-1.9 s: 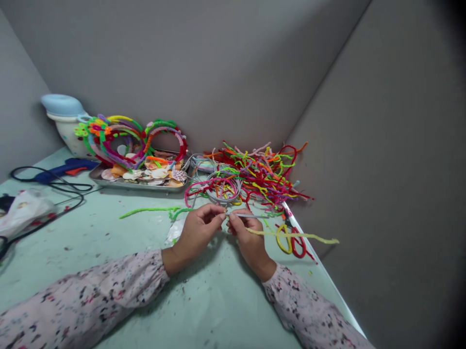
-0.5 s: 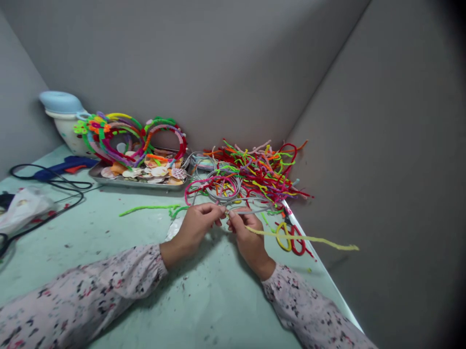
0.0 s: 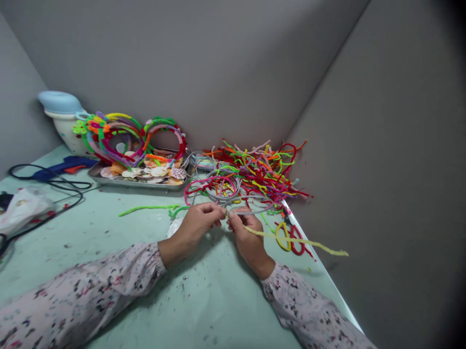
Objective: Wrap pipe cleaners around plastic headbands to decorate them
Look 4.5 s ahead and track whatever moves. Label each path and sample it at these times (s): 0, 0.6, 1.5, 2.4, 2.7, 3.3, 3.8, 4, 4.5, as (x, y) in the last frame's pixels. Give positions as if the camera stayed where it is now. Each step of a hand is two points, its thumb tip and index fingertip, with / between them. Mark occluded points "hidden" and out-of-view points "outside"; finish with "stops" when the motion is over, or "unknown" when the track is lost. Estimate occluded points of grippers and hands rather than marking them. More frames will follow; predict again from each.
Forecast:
pale yellow pipe cleaner: (290, 239) (291, 240) (292, 234) (284, 231) (285, 233) (258, 234) (278, 251) (278, 267) (275, 265)
thin grey plastic headband: (246, 212) (245, 213) (245, 210) (243, 208) (243, 207) (234, 203) (231, 204) (227, 205) (225, 206)
right hand: (231, 212)/(229, 218) (231, 213)/(229, 216) (232, 212)/(229, 217) (233, 211)/(231, 219) (233, 211)/(231, 219) (223, 221)/(221, 221) (234, 214)/(227, 211) (230, 214)/(224, 212) (227, 213)/(223, 212)

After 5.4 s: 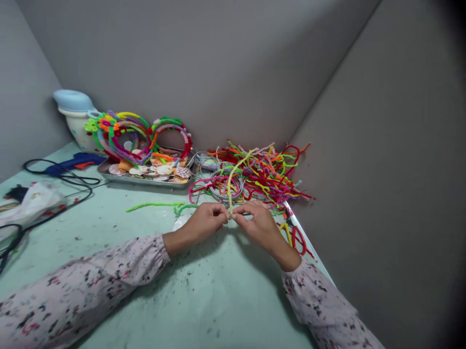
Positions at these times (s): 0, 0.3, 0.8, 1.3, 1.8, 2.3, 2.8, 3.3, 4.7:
pale yellow pipe cleaner: (234, 169) (235, 170) (236, 171) (239, 170) (237, 169) (244, 176) (244, 177) (246, 181) (249, 187)
thin grey plastic headband: (239, 209) (243, 215) (245, 218) (243, 219) (241, 218) (240, 218) (240, 220) hidden (241, 220)

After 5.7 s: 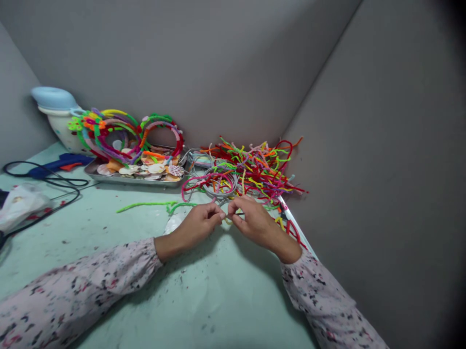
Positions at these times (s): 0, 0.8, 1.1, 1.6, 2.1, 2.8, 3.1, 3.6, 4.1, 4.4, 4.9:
pale yellow pipe cleaner: (237, 212) (226, 215) (229, 219) (234, 221) (234, 221) (234, 221) (234, 221) (233, 221) (241, 224) (259, 196) (267, 224)
thin grey plastic headband: (233, 215) (231, 212) (231, 210) hidden hidden hidden hidden hidden (235, 204) (233, 205) hidden
left hand: (225, 215)/(222, 223) (225, 207)/(221, 219) (224, 206)/(220, 217) (223, 207)/(220, 217) (223, 208)/(220, 217) (224, 211)/(224, 214) (221, 211)/(223, 213) (221, 212)/(222, 214) (219, 206)/(218, 209) (220, 206)/(219, 211) (222, 210)/(221, 215)
right hand: (234, 215)/(230, 217) (228, 212)/(227, 213) (226, 213)/(225, 210) (228, 210)/(226, 211) (229, 210)/(226, 211) (230, 209)/(226, 210) (230, 209)/(225, 210) (230, 209)/(226, 209) (226, 223)/(224, 200) (236, 202)/(228, 197) (225, 208)/(222, 209)

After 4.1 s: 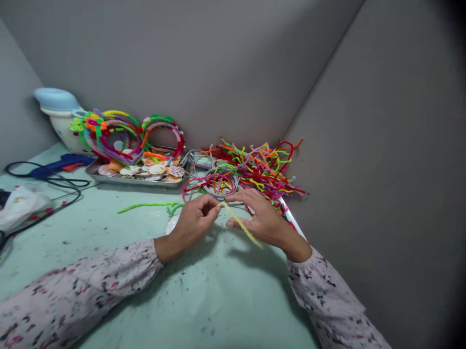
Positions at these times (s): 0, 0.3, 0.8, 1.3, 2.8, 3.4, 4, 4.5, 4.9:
pale yellow pipe cleaner: (242, 226) (260, 197) (268, 225) (267, 223) (272, 213) (258, 200) (258, 203) (251, 195) (248, 193)
left hand: (220, 207)/(219, 210) (221, 207)/(220, 212) (223, 211)/(222, 216) (220, 214)/(221, 217) (219, 215)/(220, 218) (219, 219)/(221, 223) (215, 208)/(214, 214) stops
right hand: (227, 224)/(225, 202) (237, 204)/(229, 198) (226, 210)/(223, 211) (227, 210)/(223, 212) (230, 209)/(227, 216) (229, 216)/(227, 224) (226, 210)/(222, 206) (223, 210)/(219, 207) (223, 210)/(218, 209)

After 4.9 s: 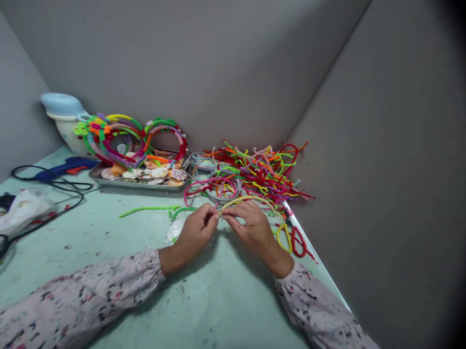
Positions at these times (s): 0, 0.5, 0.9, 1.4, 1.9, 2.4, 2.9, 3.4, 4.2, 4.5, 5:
pale yellow pipe cleaner: (251, 198) (248, 194) (249, 203) (249, 205) (255, 211) (258, 208) (260, 209) (261, 207) (260, 207) (260, 206) (243, 207)
thin grey plastic headband: (233, 216) (234, 217) (236, 219) (236, 219) (236, 223) (234, 216) (235, 217) (235, 217) (233, 221) (234, 221) (223, 217)
left hand: (217, 215)/(217, 221) (218, 216)/(217, 221) (220, 218)/(220, 223) (220, 218)/(220, 223) (223, 224)/(222, 229) (219, 214)/(221, 213) (220, 214)/(222, 218) (221, 214)/(221, 221) (222, 215)/(221, 225) (221, 214)/(217, 226) (214, 204)/(212, 216)
right hand: (225, 216)/(221, 214) (226, 217)/(221, 215) (227, 219)/(223, 218) (227, 218)/(224, 218) (230, 223)/(228, 226) (231, 217)/(228, 218) (231, 217)/(228, 219) (232, 217)/(229, 219) (231, 219)/(229, 221) (230, 217)/(227, 217) (224, 225)/(220, 214)

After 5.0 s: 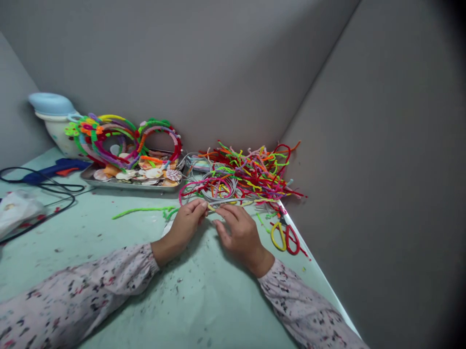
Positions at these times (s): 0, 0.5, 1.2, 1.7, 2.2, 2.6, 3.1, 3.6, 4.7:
pale yellow pipe cleaner: (237, 206) (228, 203) (260, 268) (259, 278) (260, 272) (260, 222) (251, 197) stops
thin grey plastic headband: (217, 215) (230, 211) (228, 216) (225, 217) (224, 217) (226, 219) (230, 219) (232, 221) hidden
left hand: (208, 203)/(206, 215) (210, 204)/(207, 216) (213, 205)/(209, 219) (216, 210)/(212, 223) (217, 212)/(215, 219) (216, 213)/(215, 219) (218, 216)/(217, 221) (217, 220)/(218, 225) (219, 223)/(216, 227)
right hand: (218, 223)/(214, 212) (211, 233)/(205, 220) (240, 208)/(230, 202) (221, 216)/(218, 213) (221, 216)/(220, 214) (222, 216)/(220, 215) (223, 217)/(222, 217) (225, 218)/(224, 222) (225, 220)/(224, 225)

